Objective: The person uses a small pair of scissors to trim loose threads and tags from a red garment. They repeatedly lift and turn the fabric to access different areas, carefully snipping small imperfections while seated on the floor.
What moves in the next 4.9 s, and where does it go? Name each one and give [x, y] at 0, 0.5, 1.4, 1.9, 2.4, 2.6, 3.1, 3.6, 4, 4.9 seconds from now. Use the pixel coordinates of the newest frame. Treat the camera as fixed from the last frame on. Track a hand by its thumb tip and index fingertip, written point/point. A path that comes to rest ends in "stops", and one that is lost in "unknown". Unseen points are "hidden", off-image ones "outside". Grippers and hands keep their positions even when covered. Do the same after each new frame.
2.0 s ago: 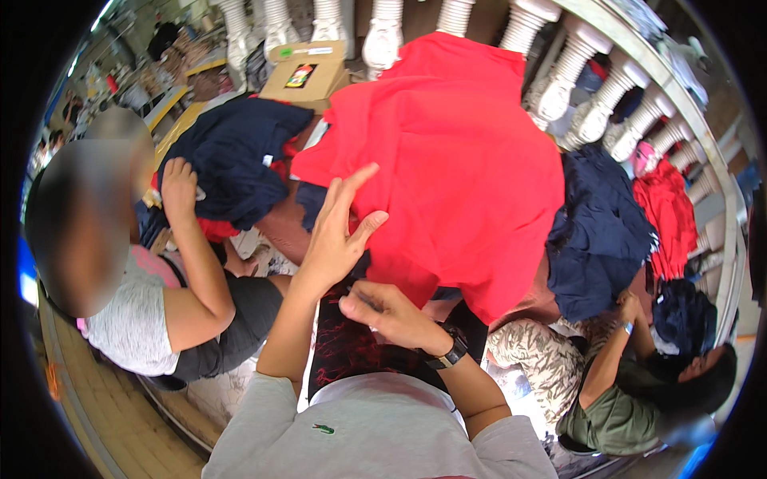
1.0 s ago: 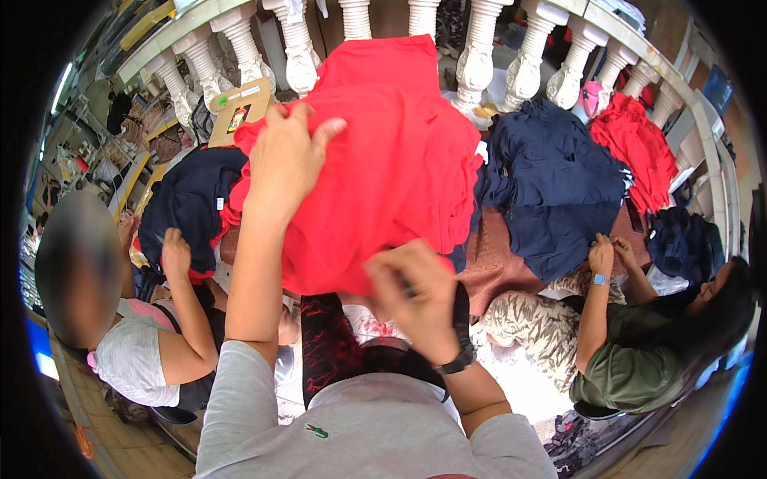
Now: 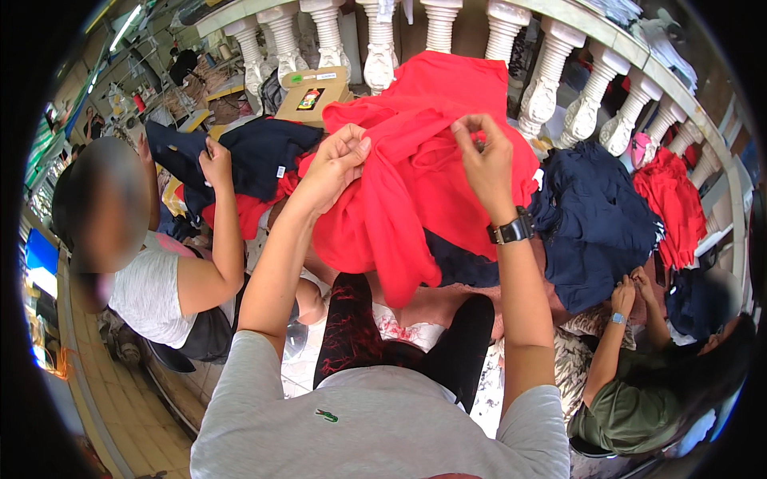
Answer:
red t-shirt: [383, 186] [372, 189] [387, 181] [342, 162] [364, 90] [367, 100] [413, 75] [422, 88] [436, 105] [436, 175]
small black thread snips: [478, 141] [476, 123] [533, 139] outside outside outside [629, 14] [650, 36] [595, 48] [537, 171]
left hand: [370, 139]/[372, 142] [363, 149]/[373, 140] [312, 125]/[317, 122] [311, 169]/[304, 150] [210, 92]/[226, 79] [174, 57]/[208, 32] outside outside [300, 1]/[302, 12] [428, 145]/[425, 136]
right hand: [456, 129]/[462, 126] [446, 112]/[451, 113] [506, 131]/[505, 111] [350, 16]/[357, 9] outside outside outside [620, 23]/[623, 13] [579, 37]/[585, 43] [516, 163]/[528, 159]

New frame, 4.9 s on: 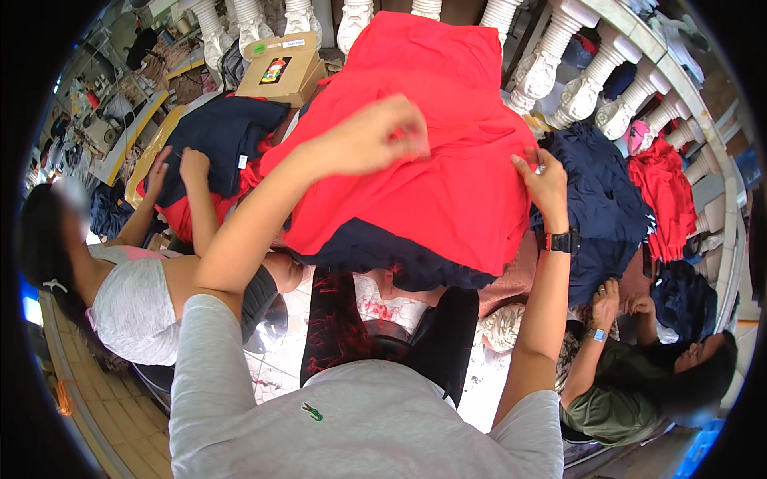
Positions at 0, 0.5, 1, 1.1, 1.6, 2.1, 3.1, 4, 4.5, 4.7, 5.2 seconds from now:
red t-shirt: [419, 162] [406, 134] [399, 129] [394, 130] [395, 134] [401, 121] [406, 149] [401, 147] stops
small black thread snips: [538, 164] [468, 140] [419, 152] [419, 149] [410, 136] [492, 124] [449, 237] [477, 206] [480, 207] [477, 207] [440, 220]
left hand: [416, 139]/[411, 125] [386, 96]/[384, 103] [387, 114]/[391, 121] [386, 116]/[391, 123] [385, 137]/[382, 140] [447, 137]/[449, 121] [442, 186]/[436, 187] [433, 189]/[429, 185] [438, 191]/[436, 184] [437, 191]/[433, 191] [434, 189]/[428, 194]
right hand: [516, 154]/[528, 148] [445, 135]/[454, 127] [420, 116]/[399, 156] [420, 117]/[403, 156] [411, 112]/[415, 155] [471, 131]/[474, 119] [462, 209]/[434, 236] [452, 196]/[448, 196] [457, 198]/[453, 202] [455, 199]/[451, 203] [454, 211]/[427, 231]

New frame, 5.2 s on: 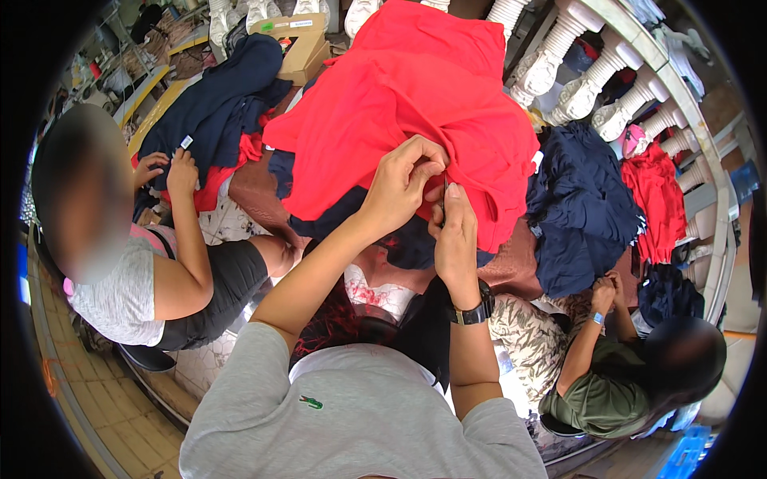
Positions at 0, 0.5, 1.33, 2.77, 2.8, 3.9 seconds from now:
small black thread snips: [445, 192] [441, 188] hidden [496, 187] [496, 187] [469, 198]
left hand: [440, 162]/[434, 166] [439, 164]/[433, 166] [441, 164]/[435, 164] [418, 185]/[402, 170] [413, 144]/[393, 124] [389, 190]/[389, 160]
right hand: [459, 183]/[430, 203] [455, 173]/[434, 201] [469, 172]/[456, 208] [469, 172]/[465, 176] [465, 171]/[463, 174] [435, 186]/[442, 179]

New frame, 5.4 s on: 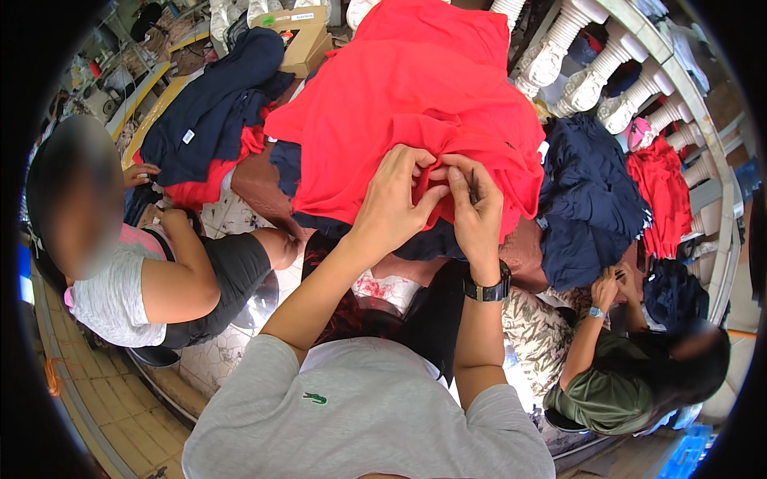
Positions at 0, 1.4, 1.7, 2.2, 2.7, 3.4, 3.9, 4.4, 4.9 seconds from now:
small black thread snips: [471, 188] [455, 199] [474, 209] [481, 188] [454, 196] [465, 195] [491, 173] [488, 186] [483, 192]
left hand: [433, 177]/[429, 158] [423, 181]/[424, 185] [424, 192]/[426, 188] [435, 177]/[426, 166] [420, 176]/[419, 178] [424, 183]/[421, 183] [423, 243]/[419, 238] [426, 183]/[418, 180] [411, 165]/[423, 170]
right hand: [450, 173]/[447, 156] [445, 198]/[452, 186] [456, 193]/[461, 187] [454, 175]/[454, 169] [446, 198]/[453, 184] [454, 183]/[464, 175] [466, 163]/[456, 179] [465, 174]/[458, 188] [462, 175]/[458, 194]

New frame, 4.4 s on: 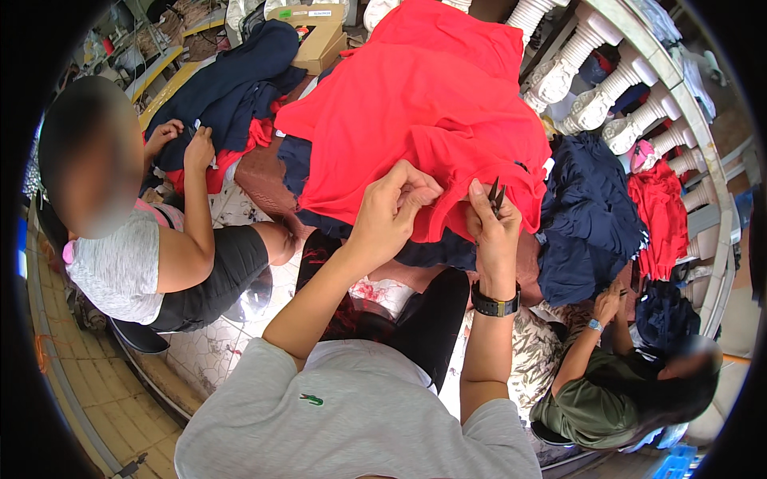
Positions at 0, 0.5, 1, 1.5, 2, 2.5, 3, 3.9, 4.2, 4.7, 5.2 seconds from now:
red t-shirt: [419, 120] [418, 122] [418, 124] [422, 130] [423, 131] [426, 132] [427, 129] [425, 130] [432, 131] [442, 134] [443, 138]
small black thread snips: [495, 199] [490, 205] [483, 208] [447, 233] [442, 231] [447, 218] [480, 243] [491, 209] hidden hidden hidden
left hand: [435, 192]/[427, 188] [423, 172]/[433, 178] [444, 189]/[438, 188] [439, 193]/[436, 195] [437, 191]/[433, 195] [441, 196]/[436, 201] [420, 235]/[419, 234] [444, 200]/[438, 195] [482, 267]/[480, 234] [483, 298]/[486, 275] [478, 296]/[482, 273]
right hand: [473, 186]/[466, 199] [470, 187]/[465, 205] [464, 189]/[459, 206] [459, 220]/[430, 235] [452, 217]/[427, 236] [460, 209]/[435, 232] [481, 207]/[470, 222] [469, 192]/[469, 200] [454, 207]/[471, 215] [448, 210]/[455, 219] [446, 200]/[447, 210]

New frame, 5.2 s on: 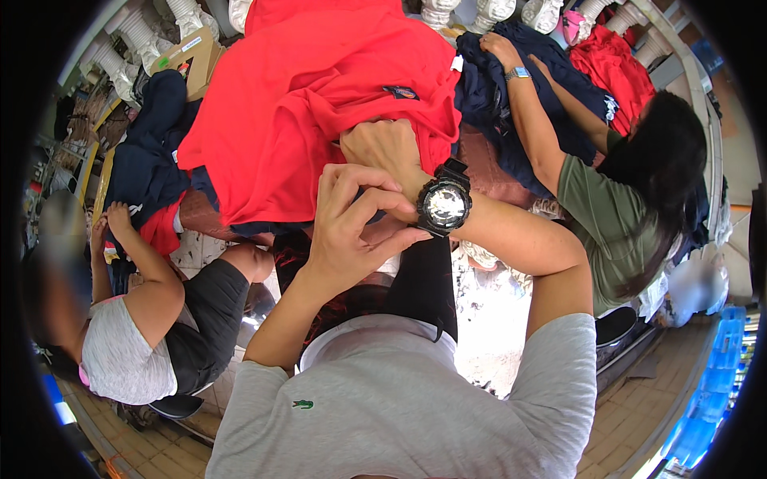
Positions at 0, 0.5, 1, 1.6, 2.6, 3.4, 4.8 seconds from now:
red t-shirt: [324, 93] [299, 92] [292, 100] [291, 100] [285, 97] [289, 99] [284, 104]
small black thread snips: hidden [397, 142] [394, 138] [353, 170] [386, 140] [391, 149] [370, 181]
left hand: [417, 233]/[403, 208] [342, 166]/[318, 146] [340, 148]/[329, 146] [331, 156]/[335, 155] [323, 142]/[320, 124] [342, 140]/[335, 134] [342, 146]/[343, 154]
right hand: [357, 149]/[363, 158] [355, 152]/[363, 141] [362, 137]/[360, 140] [357, 159]/[359, 194] [356, 139]/[357, 133] [367, 140]/[365, 130] [362, 143]/[353, 172]

